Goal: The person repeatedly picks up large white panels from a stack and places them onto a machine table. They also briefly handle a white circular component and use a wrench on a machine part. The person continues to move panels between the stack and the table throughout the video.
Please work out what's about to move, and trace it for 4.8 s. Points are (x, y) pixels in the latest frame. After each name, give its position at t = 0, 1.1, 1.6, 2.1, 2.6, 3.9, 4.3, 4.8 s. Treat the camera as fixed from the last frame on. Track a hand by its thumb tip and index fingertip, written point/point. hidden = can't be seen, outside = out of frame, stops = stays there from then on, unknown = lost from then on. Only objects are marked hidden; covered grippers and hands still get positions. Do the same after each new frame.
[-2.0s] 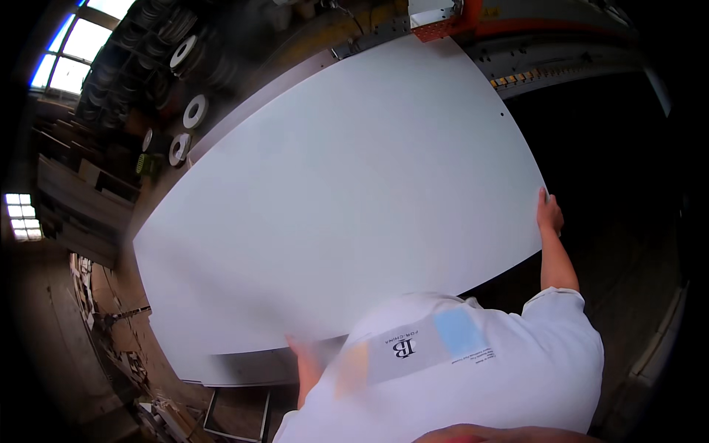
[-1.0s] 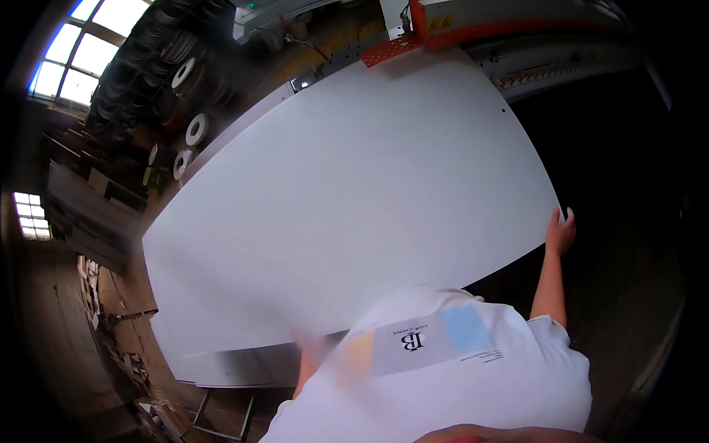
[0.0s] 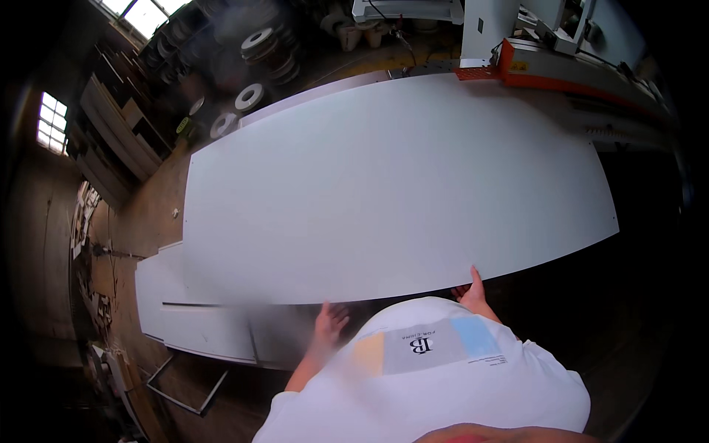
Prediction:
large white panel: (393, 188) (361, 148) (419, 144) (379, 157) (289, 193) (524, 127) (575, 140) (575, 166)
left hand: (325, 302)/(336, 302) (299, 300)/(309, 302) (335, 294)/(344, 295) (390, 306)/(391, 312) (303, 291)/(299, 290) (430, 273)/(427, 281) (397, 298)/(395, 302) (354, 315)/(353, 317)
right hand: (473, 267)/(463, 271) (473, 276)/(461, 278) (506, 262)/(494, 266) (514, 260)/(505, 266) (408, 283)/(404, 288) (493, 263)/(483, 269) (520, 258)/(508, 267) (482, 267)/(475, 272)

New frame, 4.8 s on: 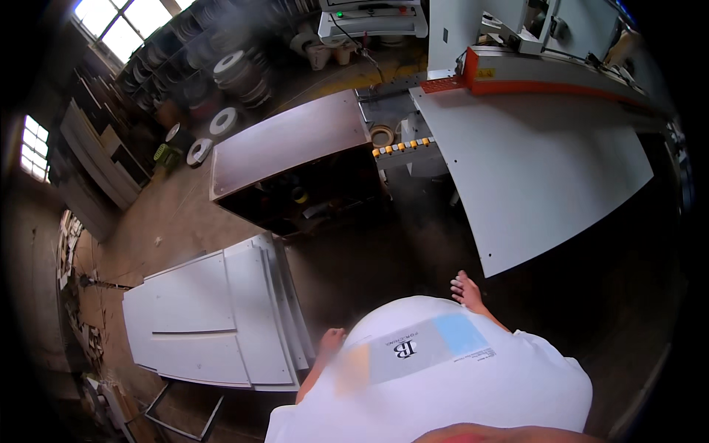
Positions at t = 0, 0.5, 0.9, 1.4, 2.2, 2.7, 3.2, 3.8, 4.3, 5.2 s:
left hand: (342, 331)/(341, 333) (326, 319)/(325, 318) (320, 321)/(320, 321) (320, 328)/(317, 324) (315, 326)/(316, 326) (316, 327)/(316, 322) (319, 318)/(321, 319) (325, 337)/(329, 340) (307, 318)/(307, 317) (311, 310)/(313, 309)
right hand: (462, 272)/(456, 278) (446, 308)/(450, 306) (428, 309)/(434, 307) (433, 317)/(436, 311) (413, 300)/(415, 299) (420, 300)/(420, 302) (427, 286)/(430, 290) (413, 279)/(414, 280) (417, 288)/(422, 294) (416, 262)/(416, 273)

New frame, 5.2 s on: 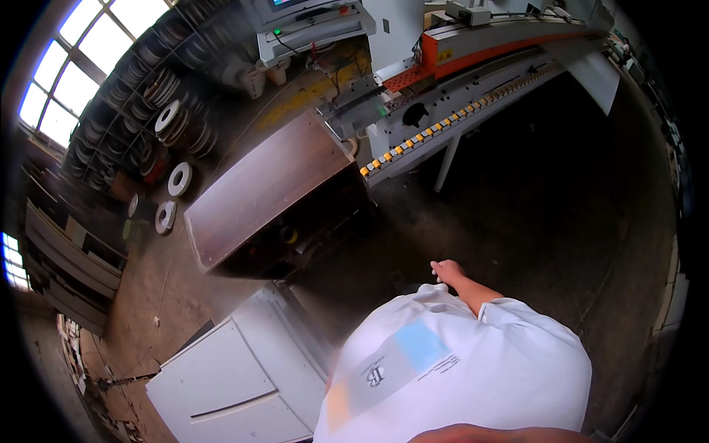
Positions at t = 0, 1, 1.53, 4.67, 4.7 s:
narrow white panel with drilled holes: (211, 374) (211, 374) (211, 374) (337, 185) (339, 185)
left hand: (346, 346)/(346, 344) (337, 348)/(336, 346) (309, 362)/(312, 362) (305, 289)/(317, 287) (297, 292)/(309, 290)
right hand: (433, 265)/(436, 274) (387, 249)/(394, 257) (287, 293)/(294, 291) (442, 207)/(449, 225) (439, 215)/(447, 234)

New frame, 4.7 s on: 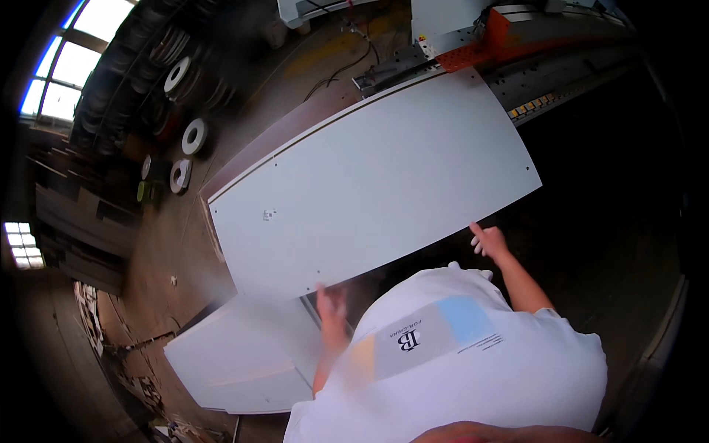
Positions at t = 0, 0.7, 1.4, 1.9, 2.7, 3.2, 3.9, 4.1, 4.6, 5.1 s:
narrow white panel with drilled holes: (371, 185) (394, 166) (436, 154) (445, 152) (437, 150) (293, 208) hidden hidden hidden hidden
left hand: (318, 284)/(329, 280) (325, 275)/(334, 274) (390, 245)/(396, 247) (391, 276)/(390, 275) (357, 309)/(358, 310) (296, 274)/(297, 272) (305, 259)/(303, 258) (307, 266)/(306, 263) (314, 285)/(314, 283) (269, 293)/(275, 293)
right hand: (472, 225)/(476, 244) (486, 193)/(487, 211) (524, 166)/(522, 180) (443, 212)/(448, 227) (454, 206)/(457, 225) (268, 223)/(260, 215) (251, 208)/(245, 200) (252, 208)/(246, 200) (259, 211)/(250, 200) (259, 208)/(251, 198)

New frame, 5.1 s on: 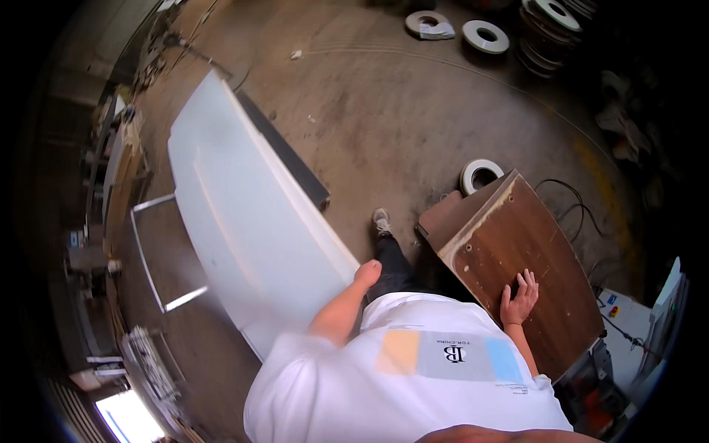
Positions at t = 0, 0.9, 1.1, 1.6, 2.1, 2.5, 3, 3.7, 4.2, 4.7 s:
white edge banding roll: (485, 35) (485, 35) (485, 35) (485, 35) (485, 35) (493, 35) (476, 34) (588, 70) (641, 122) (664, 170)
left hand: (378, 263)/(378, 264) (353, 130)/(352, 134) (376, 108)/(374, 112) (459, 52)/(457, 53) (486, 62)/(489, 52) (488, 47)/(493, 42) (487, 33)/(484, 38) (603, 76)/(598, 79) (652, 128)/(647, 129) (674, 164)/(670, 164)
right hand: (510, 287)/(521, 275) (457, 151)/(455, 156) (479, 145)/(475, 156) (482, 122)/(481, 132) (479, 61)/(474, 76) (485, 59)/(478, 71) (523, 79)/(513, 79) (629, 140)/(623, 142) (613, 182)/(609, 180) (662, 229)/(659, 227)

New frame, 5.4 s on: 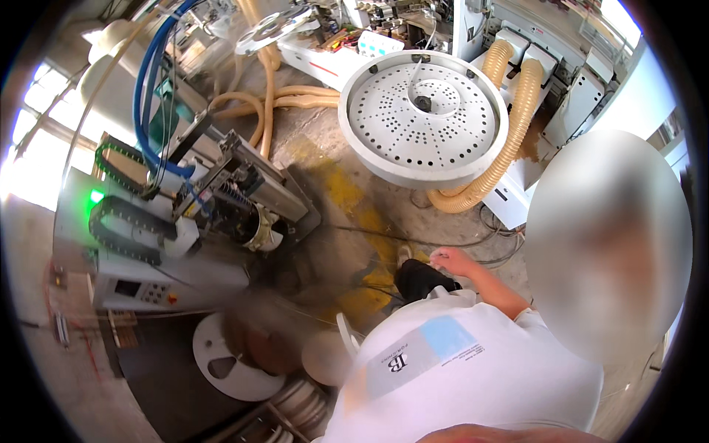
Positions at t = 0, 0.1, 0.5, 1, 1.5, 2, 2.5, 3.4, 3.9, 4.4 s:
white edge banding roll: (348, 334) (332, 316) (291, 217) (369, 92) (413, 106) (421, 118) stops
loose white edge banding strip: (411, 86) (411, 86) (411, 86) (445, 51) (326, 44) (422, 159) (451, 49) outside hidden hidden
red-handled scissors: hidden hidden hidden (394, 72) (394, 72) (394, 72) (394, 72) (394, 72) (396, 81) (391, 54)
left hand: (341, 334)/(352, 337) (329, 320)/(340, 325) (275, 211)/(284, 228) (361, 92)/(350, 96) (401, 94)/(410, 73) (418, 84)/(421, 80) (386, 70)/(395, 71) outside (388, 91)/(395, 90) (391, 64)/(392, 65)
right hand: (434, 259)/(431, 259) (427, 240)/(425, 239) (426, 124)/(433, 118) (467, 122)/(478, 128) (333, 175)/(340, 195) unknown

